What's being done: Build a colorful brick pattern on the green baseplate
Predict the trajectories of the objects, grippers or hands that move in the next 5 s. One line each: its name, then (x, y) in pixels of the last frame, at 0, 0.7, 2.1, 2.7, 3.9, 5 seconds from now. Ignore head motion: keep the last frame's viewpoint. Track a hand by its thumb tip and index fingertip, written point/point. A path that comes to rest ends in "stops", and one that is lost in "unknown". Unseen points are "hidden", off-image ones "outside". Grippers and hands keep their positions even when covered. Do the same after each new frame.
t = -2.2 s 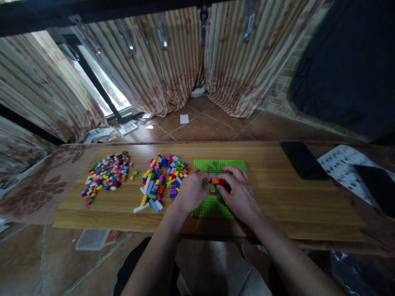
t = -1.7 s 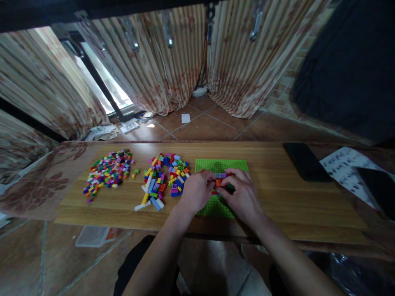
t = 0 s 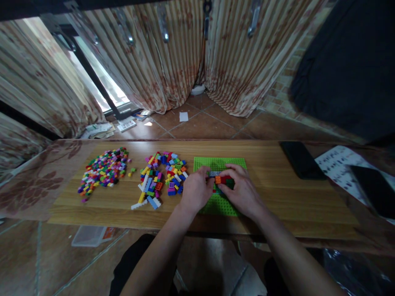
left hand: (211, 179)/(211, 171) (217, 177)/(208, 171) (195, 168)/(198, 164) (158, 163)/(161, 158) (209, 180)/(209, 171) (208, 189)/(209, 181)
right hand: (220, 183)/(219, 178) (229, 175)/(227, 173) (228, 173)/(228, 170) (230, 171)/(230, 169) (233, 166)/(230, 166) (233, 168)/(228, 167)

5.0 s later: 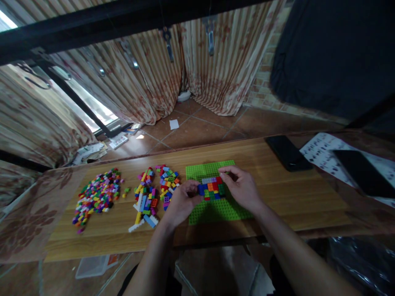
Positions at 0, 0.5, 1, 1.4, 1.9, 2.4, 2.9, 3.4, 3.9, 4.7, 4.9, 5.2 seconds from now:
blue brick: (201, 190) (206, 191) (210, 196) (213, 188) (206, 188) stops
left hand: (203, 199)/(203, 190) (208, 201)/(208, 190) (212, 201)/(213, 200) (197, 188)/(198, 188) (202, 189)/(204, 192) (204, 190)/(206, 188) (204, 189)/(204, 183) (204, 188)/(203, 180) (204, 188)/(204, 182) (207, 189)/(205, 183) (205, 186)/(204, 182) (154, 172)/(158, 170)
right hand: (222, 174)/(218, 173) (218, 180)/(214, 177) (209, 199)/(204, 196) (212, 191)/(206, 187) (201, 192)/(204, 187) (208, 198)/(205, 188) (209, 194)/(208, 190) (209, 192)/(206, 186) (208, 193)/(205, 188) (223, 174)/(222, 174) (221, 174)/(219, 173) (198, 192)/(194, 190)

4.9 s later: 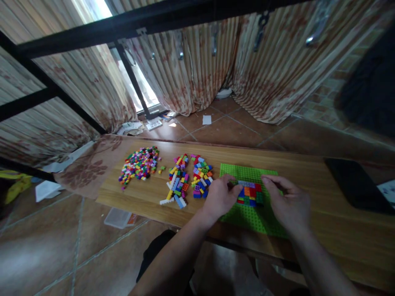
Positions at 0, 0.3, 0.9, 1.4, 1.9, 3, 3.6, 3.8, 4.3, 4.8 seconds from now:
blue flat brick: (205, 192) (202, 193) (195, 195) (203, 187) (251, 178) (216, 204) (202, 191) stops
white narrow brick: (211, 180) (211, 180) (211, 180) (211, 180) (211, 180) (211, 180) (211, 180) (211, 180) (211, 180) (223, 179)
left hand: (240, 186)/(239, 183) (198, 157)/(201, 157) (173, 154)/(174, 153) (185, 156)/(185, 155) (219, 168)/(219, 167) (199, 158)/(198, 156) (186, 156)/(185, 155) (186, 156)/(185, 155) (192, 158)/(190, 157) (224, 176)/(225, 180)
right hand: (266, 180)/(261, 179) (237, 190)/(233, 187) (196, 198)/(192, 196) (205, 191)/(199, 185) (250, 178)/(246, 173) (219, 206)/(210, 205) (202, 194)/(198, 194) (213, 184)/(208, 181) (215, 184)/(208, 177) (228, 183)/(220, 174)

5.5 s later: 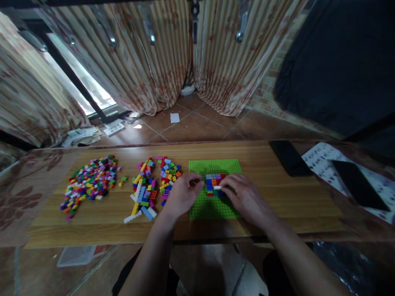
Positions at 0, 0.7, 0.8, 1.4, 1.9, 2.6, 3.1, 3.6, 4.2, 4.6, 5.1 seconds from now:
left hand: (204, 183)/(206, 181) (210, 187)/(208, 179) (210, 187)/(207, 177) (213, 187)/(208, 180) (214, 187)/(207, 179) (214, 187)/(207, 180) (206, 182)/(207, 178) (186, 171)/(187, 166) (164, 163)/(164, 161) (153, 162)/(153, 160) (136, 165)/(137, 162)
right hand: (221, 187)/(220, 191) (221, 188)/(220, 192) (221, 189)/(220, 192) (222, 188)/(220, 192) (229, 181)/(228, 181) (224, 185)/(225, 180) (232, 177)/(230, 175) (223, 196)/(215, 174) (225, 163)/(223, 157) (209, 169)/(211, 161) (208, 171)/(208, 162)

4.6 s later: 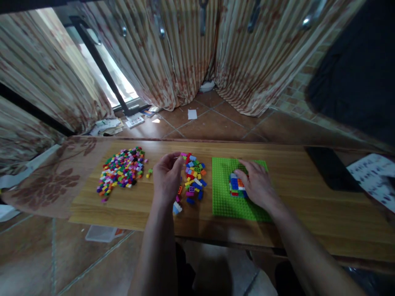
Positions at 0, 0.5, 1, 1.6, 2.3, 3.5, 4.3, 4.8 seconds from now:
purple square brick: (191, 189) (191, 189) hidden hidden hidden (241, 179) (171, 156) (151, 157)
left hand: (186, 157)/(184, 154) (170, 158)/(169, 155) (159, 156)/(160, 153) (167, 155)/(165, 152) (168, 156)/(167, 153) (250, 175)/(247, 172) (171, 152)/(171, 152) (146, 155)/(147, 153)
right hand: (237, 170)/(238, 161) (239, 172)/(237, 162) (196, 194)/(190, 189) (191, 194)/(184, 188) (191, 196)/(185, 191) (250, 180)/(239, 179) (199, 194)/(193, 190) (180, 194)/(180, 188)

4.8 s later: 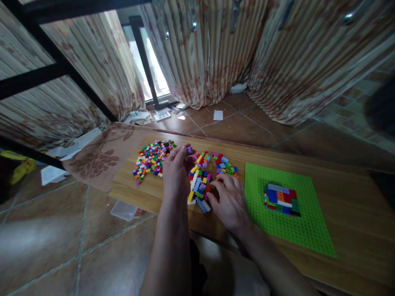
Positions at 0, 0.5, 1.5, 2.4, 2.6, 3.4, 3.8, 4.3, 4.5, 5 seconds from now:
purple square brick: (190, 150) hidden hidden hidden hidden hidden hidden hidden (260, 185) (268, 189)
orange square brick: (209, 188) (235, 177) (306, 198) (291, 206) (290, 207) (286, 206) (286, 206) (286, 207) (286, 207) hidden
left hand: (191, 147)/(190, 146) (220, 156)/(218, 168) (268, 184)/(268, 192) (280, 203)/(263, 188) (284, 202)/(263, 187) (284, 200)/(260, 185) (282, 200)/(259, 186) (268, 175)/(261, 180) (261, 168)/(269, 177) (264, 168)/(276, 178)
right hand: (209, 192)/(209, 186) (235, 182)/(235, 177) (301, 201)/(296, 192) (289, 209)/(287, 204) (300, 206)/(296, 200) (289, 204)/(291, 194) (286, 203)/(287, 192) (307, 196)/(299, 191) (319, 192)/(308, 187) (292, 198)/(285, 190)

